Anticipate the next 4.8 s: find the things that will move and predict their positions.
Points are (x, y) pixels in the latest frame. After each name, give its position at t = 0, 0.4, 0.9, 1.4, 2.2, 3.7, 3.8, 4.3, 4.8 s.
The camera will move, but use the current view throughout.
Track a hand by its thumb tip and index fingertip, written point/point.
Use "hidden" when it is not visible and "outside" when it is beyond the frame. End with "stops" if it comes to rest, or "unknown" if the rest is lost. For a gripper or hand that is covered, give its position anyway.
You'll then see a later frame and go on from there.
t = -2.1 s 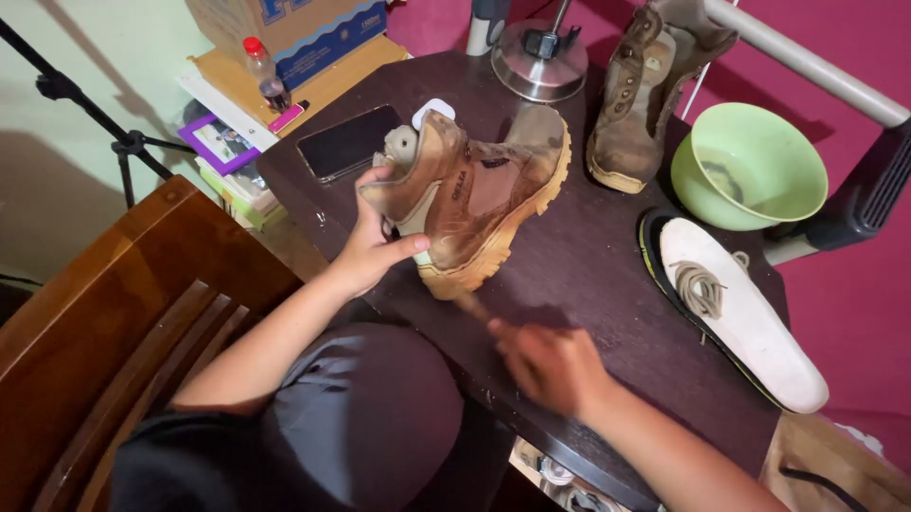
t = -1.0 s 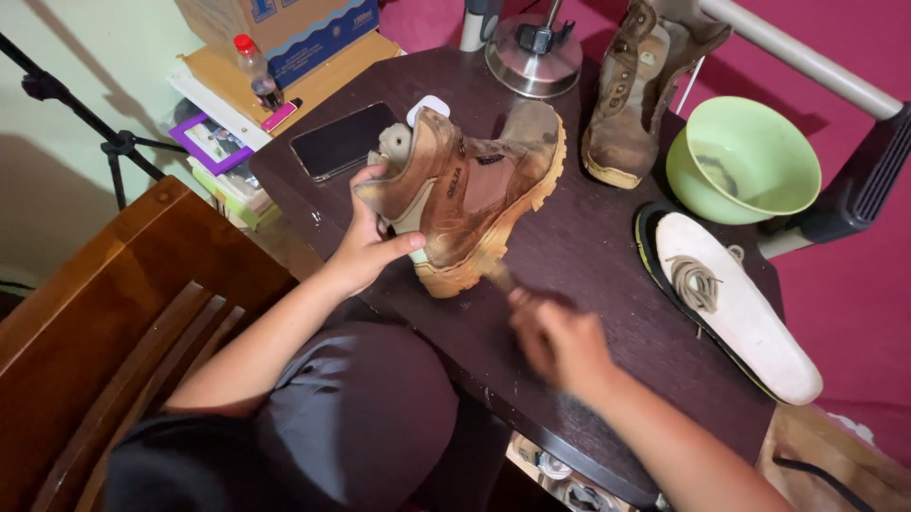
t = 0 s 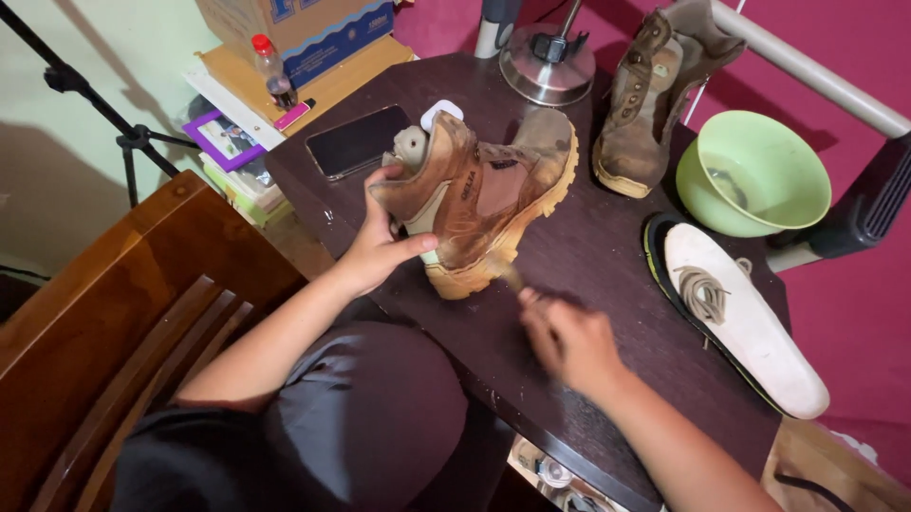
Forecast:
yellow toothbrush: (515, 283) (521, 276) (531, 269) (484, 307) (777, 174) (538, 241) (491, 282) (517, 262) (543, 241)
left hand: (437, 239)/(395, 167) (440, 240)/(397, 167) (439, 239)/(397, 165) (437, 237)/(396, 164) (427, 234)/(399, 170) (431, 219)/(394, 167) (431, 218)/(395, 166) (430, 222)/(392, 169) (433, 215)/(393, 164)
right hand: (527, 315)/(528, 310) (529, 309)/(531, 311) (539, 309)/(541, 290) (511, 350)/(506, 332) (813, 204)/(798, 188) (579, 279)/(555, 260) (535, 306)/(513, 293) (554, 293)/(528, 273) (577, 271)/(555, 247)

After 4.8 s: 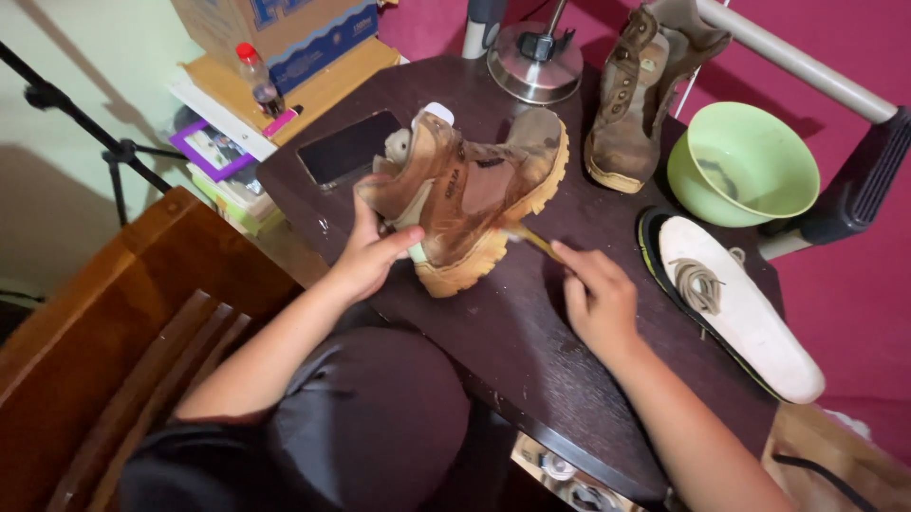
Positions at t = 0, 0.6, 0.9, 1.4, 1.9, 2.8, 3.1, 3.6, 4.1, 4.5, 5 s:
yellow toothbrush: (539, 243) (530, 249) (531, 251) (502, 283) (500, 296) (511, 296) (527, 276) (508, 287) (531, 266) (541, 253) (530, 254)
left hand: (428, 223)/(386, 172) (426, 230)/(383, 174) (425, 227)/(383, 172) (426, 232)/(385, 171) (424, 236)/(391, 179) (431, 241)/(389, 172) stops
right hand: (575, 272)/(552, 248) (565, 270)/(542, 251) (574, 274)/(546, 255) (550, 299)/(522, 282) (553, 322)/(521, 295) (563, 319)/(539, 301) (579, 292)/(551, 284) (565, 287)/(533, 286) (571, 272)/(547, 268) (577, 263)/(554, 252) (565, 266)/(547, 256)

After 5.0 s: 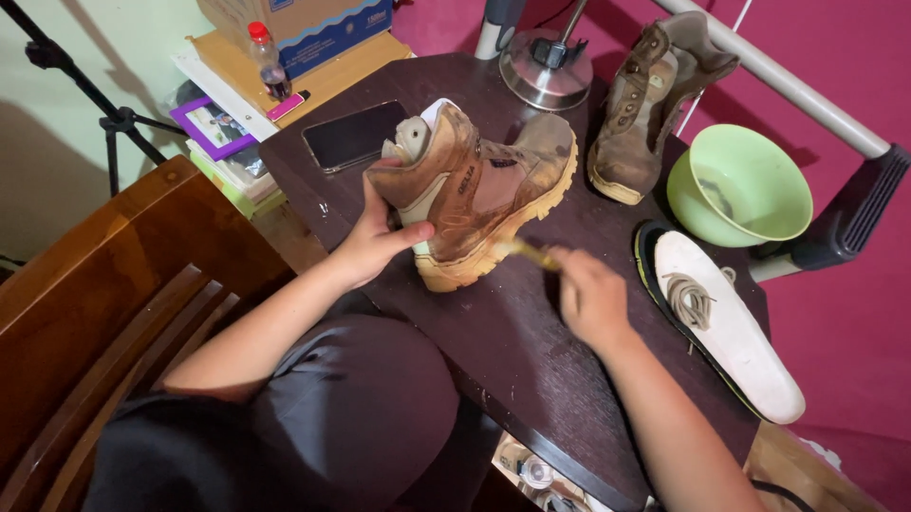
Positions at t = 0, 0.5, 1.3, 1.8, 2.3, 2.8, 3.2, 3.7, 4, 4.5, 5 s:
brown boot with tan sole: (478, 195) (476, 195) (479, 193) (481, 193) (481, 193) (479, 193) (480, 193) (487, 194) (506, 205) stops
yellow toothbrush: (532, 255) (523, 270) (536, 258) (535, 257) (535, 267) (540, 254) (532, 268) (507, 286) (534, 265) stops
left hand: (440, 230)/(400, 159) (436, 228)/(396, 156) (439, 228)/(400, 158) (439, 228)/(400, 159) (438, 228)/(401, 160) (436, 226)/(398, 159) (437, 229)/(399, 157) (434, 241)/(385, 150) (431, 250)/(393, 142) (382, 447)/(464, 312) (326, 264)/(348, 193)
right hand: (566, 269)/(549, 258) (562, 276)/(540, 267) (567, 274)/(546, 264) (567, 271)/(546, 263) (574, 276)/(552, 266) (572, 269)/(555, 261) (577, 278)/(551, 267) (563, 287)/(534, 284) (580, 277)/(550, 268) stops

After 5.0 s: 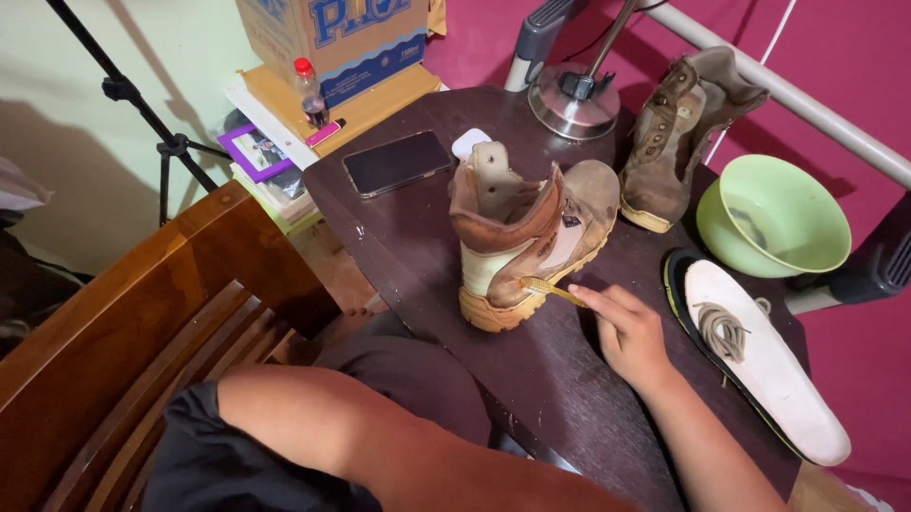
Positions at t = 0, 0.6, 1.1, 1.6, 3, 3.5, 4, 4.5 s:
brown boot with tan sole: (532, 235) (532, 235) (520, 227) (509, 218) (507, 216) (524, 227) stops
yellow toothbrush: (557, 292) (559, 293) (547, 283) (547, 292) (568, 277) (585, 277) (592, 276) (593, 285)
left hand: (359, 288)/(381, 222) (469, 279)/(439, 152) (488, 234)/(412, 161) (460, 212)/(457, 177) (467, 321)/(469, 210) (495, 333)/(516, 247) stops
right hand: (602, 303)/(575, 295) (602, 305)/(574, 296) (589, 300)/(561, 288) (571, 310)/(561, 292) (585, 300)/(577, 277) (604, 302)/(605, 286) (610, 296)/(606, 285) (611, 302)/(612, 303)

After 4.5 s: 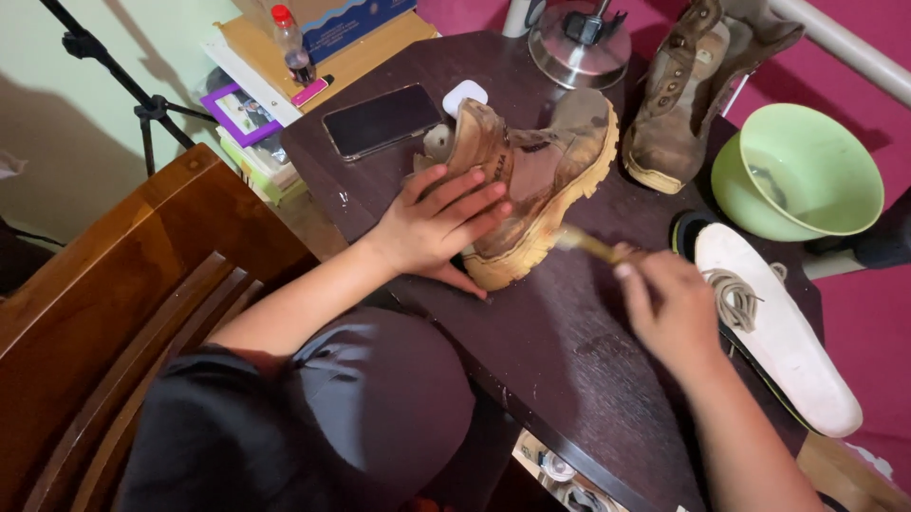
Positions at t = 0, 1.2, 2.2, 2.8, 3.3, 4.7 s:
brown boot with tan sole: (522, 186) (510, 180) (510, 201) stops
yellow toothbrush: (598, 250) (598, 233) (588, 247) (587, 250) (573, 255) (584, 265)
left hand: (494, 298)/(508, 210) (490, 288)/(511, 212) (482, 315)/(504, 246) (479, 315)/(504, 245) (478, 313)/(502, 244) (478, 311)/(505, 238)
right hand: (617, 269)/(617, 269) (622, 258)/(618, 246) (626, 269)/(620, 256) (632, 271)/(628, 265) (606, 271)/(602, 266) (624, 293)/(618, 275)

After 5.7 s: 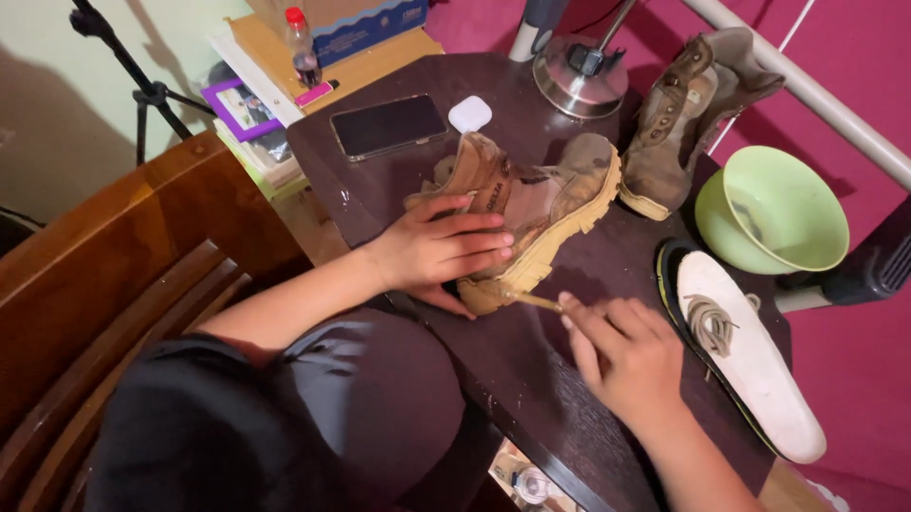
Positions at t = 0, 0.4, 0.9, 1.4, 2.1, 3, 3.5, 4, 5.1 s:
yellow toothbrush: (535, 300) (553, 305) (543, 305) (562, 298) (563, 293) (549, 284) (520, 301) (578, 282) (555, 282)
right hand: (574, 325)/(563, 312) (594, 317)/(590, 313) (580, 331)/(574, 324) (596, 320)/(602, 323) (599, 318)/(603, 326) (583, 313)/(579, 308) (558, 327)/(555, 321) (612, 306)/(606, 298) (583, 308)/(583, 315)

